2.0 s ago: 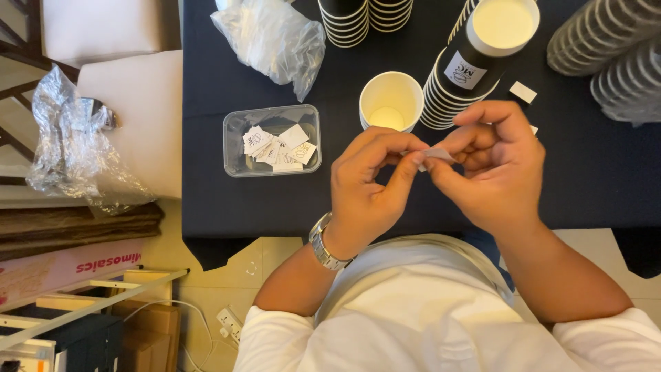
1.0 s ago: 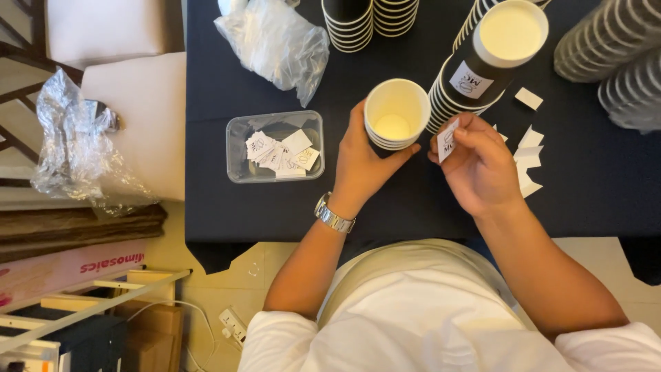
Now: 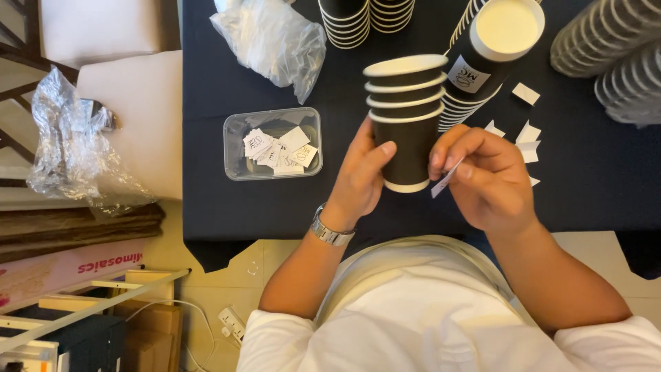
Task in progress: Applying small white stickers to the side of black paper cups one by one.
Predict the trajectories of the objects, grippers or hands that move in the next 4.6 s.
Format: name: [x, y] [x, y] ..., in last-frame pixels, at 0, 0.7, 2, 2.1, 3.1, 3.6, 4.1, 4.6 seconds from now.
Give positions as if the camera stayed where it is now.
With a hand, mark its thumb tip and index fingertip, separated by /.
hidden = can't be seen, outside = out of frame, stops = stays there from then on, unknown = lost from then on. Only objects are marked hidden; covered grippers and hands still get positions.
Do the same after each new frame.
short stack of black paper cups: [406, 114] [403, 107] [415, 109] [414, 109] [359, 130] [395, 143] stops
single black paper cup: [406, 154] [402, 150] [412, 151] [411, 150] [426, 167] [573, 44] [492, 52] [492, 52]
white MC logo sticker: [446, 179] [424, 148] [423, 148] [421, 147] [409, 190] [429, 164] [456, 130] [493, 81]
white sticker backing paper: hidden hidden [486, 136] [500, 133] [504, 129] stops
left hand: [395, 141]/[400, 105] [392, 126]/[409, 111] [410, 140]/[412, 112] [406, 139]/[411, 110] [368, 134]/[355, 94] [412, 166]/[383, 115] [318, 142]/[316, 118] [293, 144]/[294, 127]
right hand: [459, 173]/[451, 171] [434, 148]/[437, 144] [493, 136]/[496, 126] [512, 143]/[513, 122] [410, 201]/[435, 136] [590, 80]/[586, 75] unknown

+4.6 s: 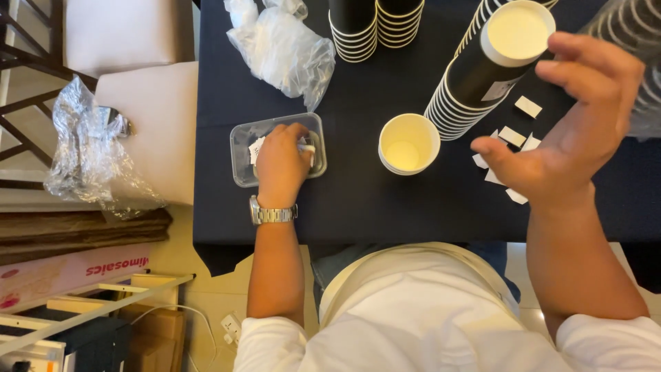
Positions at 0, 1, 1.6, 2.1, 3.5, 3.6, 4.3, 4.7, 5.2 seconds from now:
white MC logo sticker: hidden [431, 159] [435, 164] [434, 166] [435, 181] [432, 182] [419, 171] [419, 175] [425, 171]
left hand: [304, 151]/[305, 135] [419, 180]/[418, 155] [425, 179]/[428, 163] [436, 193]/[430, 179] [425, 191]/[427, 186] [422, 189]/[424, 189] [407, 177]/[412, 180] [404, 174]/[410, 173] [408, 181]/[401, 172]
right hand: [479, 143]/[546, 67] [436, 164]/[461, 148] [433, 165]/[442, 165] [443, 182]/[446, 180] [441, 185]/[445, 194] [441, 183]/[442, 194] [429, 179]/[429, 169] [424, 187]/[427, 158] [427, 179]/[459, 129]

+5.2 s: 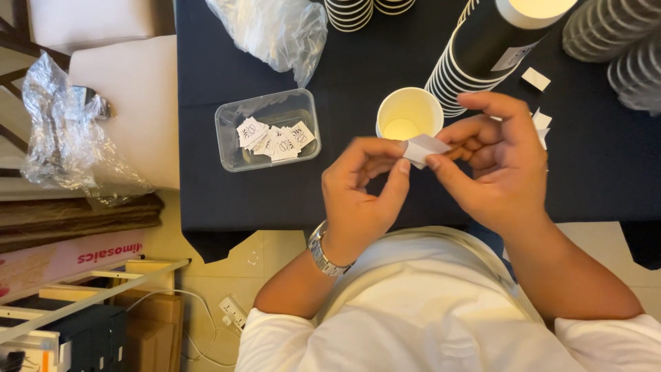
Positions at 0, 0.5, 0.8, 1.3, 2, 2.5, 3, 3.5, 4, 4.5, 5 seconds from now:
short stack of black paper cups: [410, 115] [410, 115] [410, 115] [410, 115] [410, 115] [410, 115] [409, 123] [415, 120] [410, 120] [407, 119] [415, 128]
white MC logo sticker: [424, 150] [427, 147] [425, 148] [424, 145] [420, 157] [454, 172] [450, 160] [434, 149] [425, 148] stops
left hand: [406, 162]/[399, 152] [421, 162]/[411, 137] [419, 161]/[409, 136] [424, 164]/[413, 137] [416, 165]/[394, 141] [421, 173]/[381, 85] [396, 130]/[417, 109] [400, 126]/[414, 113] [398, 123]/[410, 109] [414, 134]/[409, 115] [413, 137]/[419, 116]
right hand: [427, 159]/[462, 102] [438, 151]/[461, 103] [431, 157]/[457, 103] [432, 156]/[455, 102] [438, 170]/[446, 112] [462, 174]/[445, 152] [449, 157]/[444, 154] [436, 152]/[458, 116] [422, 152]/[445, 129] [438, 149]/[449, 116] [509, 135]/[506, 121]

